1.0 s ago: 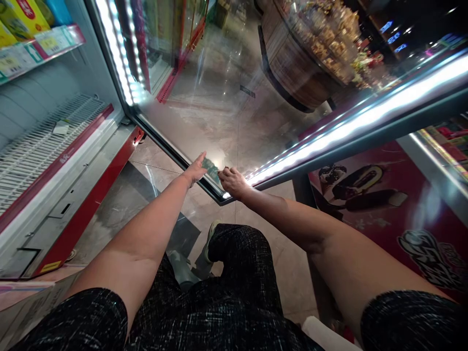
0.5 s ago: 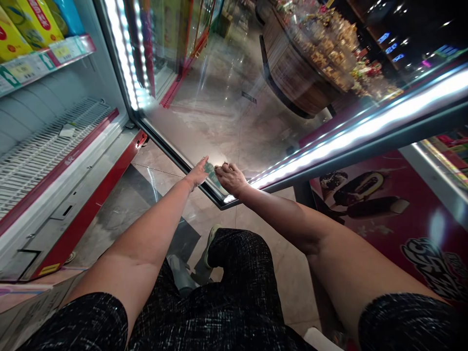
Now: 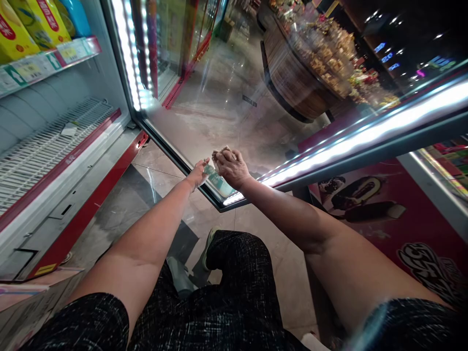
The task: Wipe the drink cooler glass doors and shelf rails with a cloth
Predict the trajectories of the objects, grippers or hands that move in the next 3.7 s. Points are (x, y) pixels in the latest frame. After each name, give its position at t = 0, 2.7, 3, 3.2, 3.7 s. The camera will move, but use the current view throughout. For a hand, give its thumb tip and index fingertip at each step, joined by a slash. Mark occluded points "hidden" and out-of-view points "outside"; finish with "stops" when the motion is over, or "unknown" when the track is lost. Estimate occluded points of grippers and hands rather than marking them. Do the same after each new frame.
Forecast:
small crumpled beige cloth: (219, 156) (187, 129) (182, 123) (182, 125) (173, 113)
right hand: (220, 167)/(212, 159) (187, 143)/(181, 137) (182, 138)/(177, 131) (180, 138)/(176, 133) (172, 130)/(169, 123)

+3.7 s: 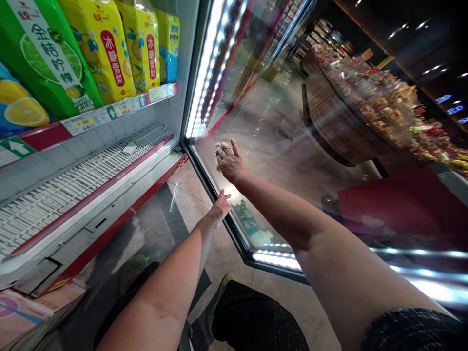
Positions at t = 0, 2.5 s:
small crumpled beige cloth: (222, 148) (201, 122)
red-framed glass cooler door: (303, 135) (281, 134)
left hand: (234, 209)/(223, 189) (233, 206)/(233, 194)
right hand: (217, 164)/(215, 156) (196, 131)/(195, 125)

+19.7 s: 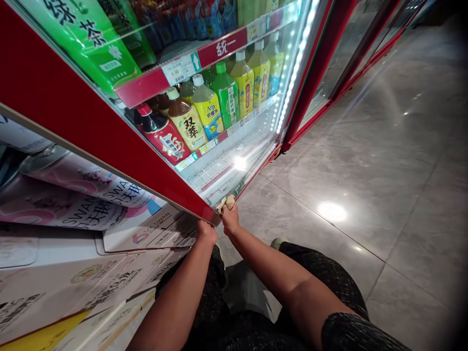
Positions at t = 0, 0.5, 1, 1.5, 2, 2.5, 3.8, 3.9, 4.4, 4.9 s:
small crumpled beige cloth: (227, 203) (225, 206) (221, 204) (216, 200) (208, 195) (216, 193) (230, 182) (230, 182) (235, 177) (239, 172)
red-framed glass cooler door: (201, 93) (203, 103) (198, 106) (197, 108) (200, 115) stops
left hand: (202, 211)/(209, 203) (200, 214)/(206, 206) (198, 212)/(203, 205) (197, 208)/(199, 203) (198, 201)/(191, 196) (204, 198)/(197, 194) (203, 196)/(196, 196) (204, 195)/(196, 196) (204, 196)/(196, 195) (209, 196)/(199, 195)
right hand: (224, 206)/(227, 204) (221, 210)/(227, 206) (218, 202)/(222, 202) (216, 197)/(220, 197) (206, 195)/(213, 193) (212, 193)/(215, 194) (227, 185)/(229, 179) (227, 185)/(230, 178) (231, 181)/(235, 173) (235, 177)/(239, 170)

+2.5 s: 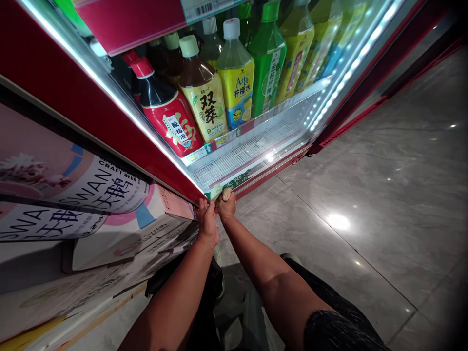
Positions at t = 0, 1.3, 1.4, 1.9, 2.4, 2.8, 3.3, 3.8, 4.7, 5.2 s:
small crumpled beige cloth: (225, 195) (243, 183) (243, 184) (250, 179) (255, 173) (261, 170) (266, 166) (270, 161) (280, 156) (284, 155)
left hand: (211, 202)/(203, 195) (211, 200)/(201, 196) (211, 199)/(201, 197) (212, 200)/(201, 196) (217, 201)/(205, 196) (221, 201)/(208, 196) (224, 201)/(212, 196) stops
right hand: (220, 194)/(224, 195) (239, 186)/(242, 179) (239, 187)/(243, 178) (245, 182)/(250, 173) (250, 178)/(256, 170) (255, 172)/(263, 165) (260, 170)/(269, 162) (265, 164)/(276, 155) (273, 160)/(283, 151) (278, 158)/(288, 149)

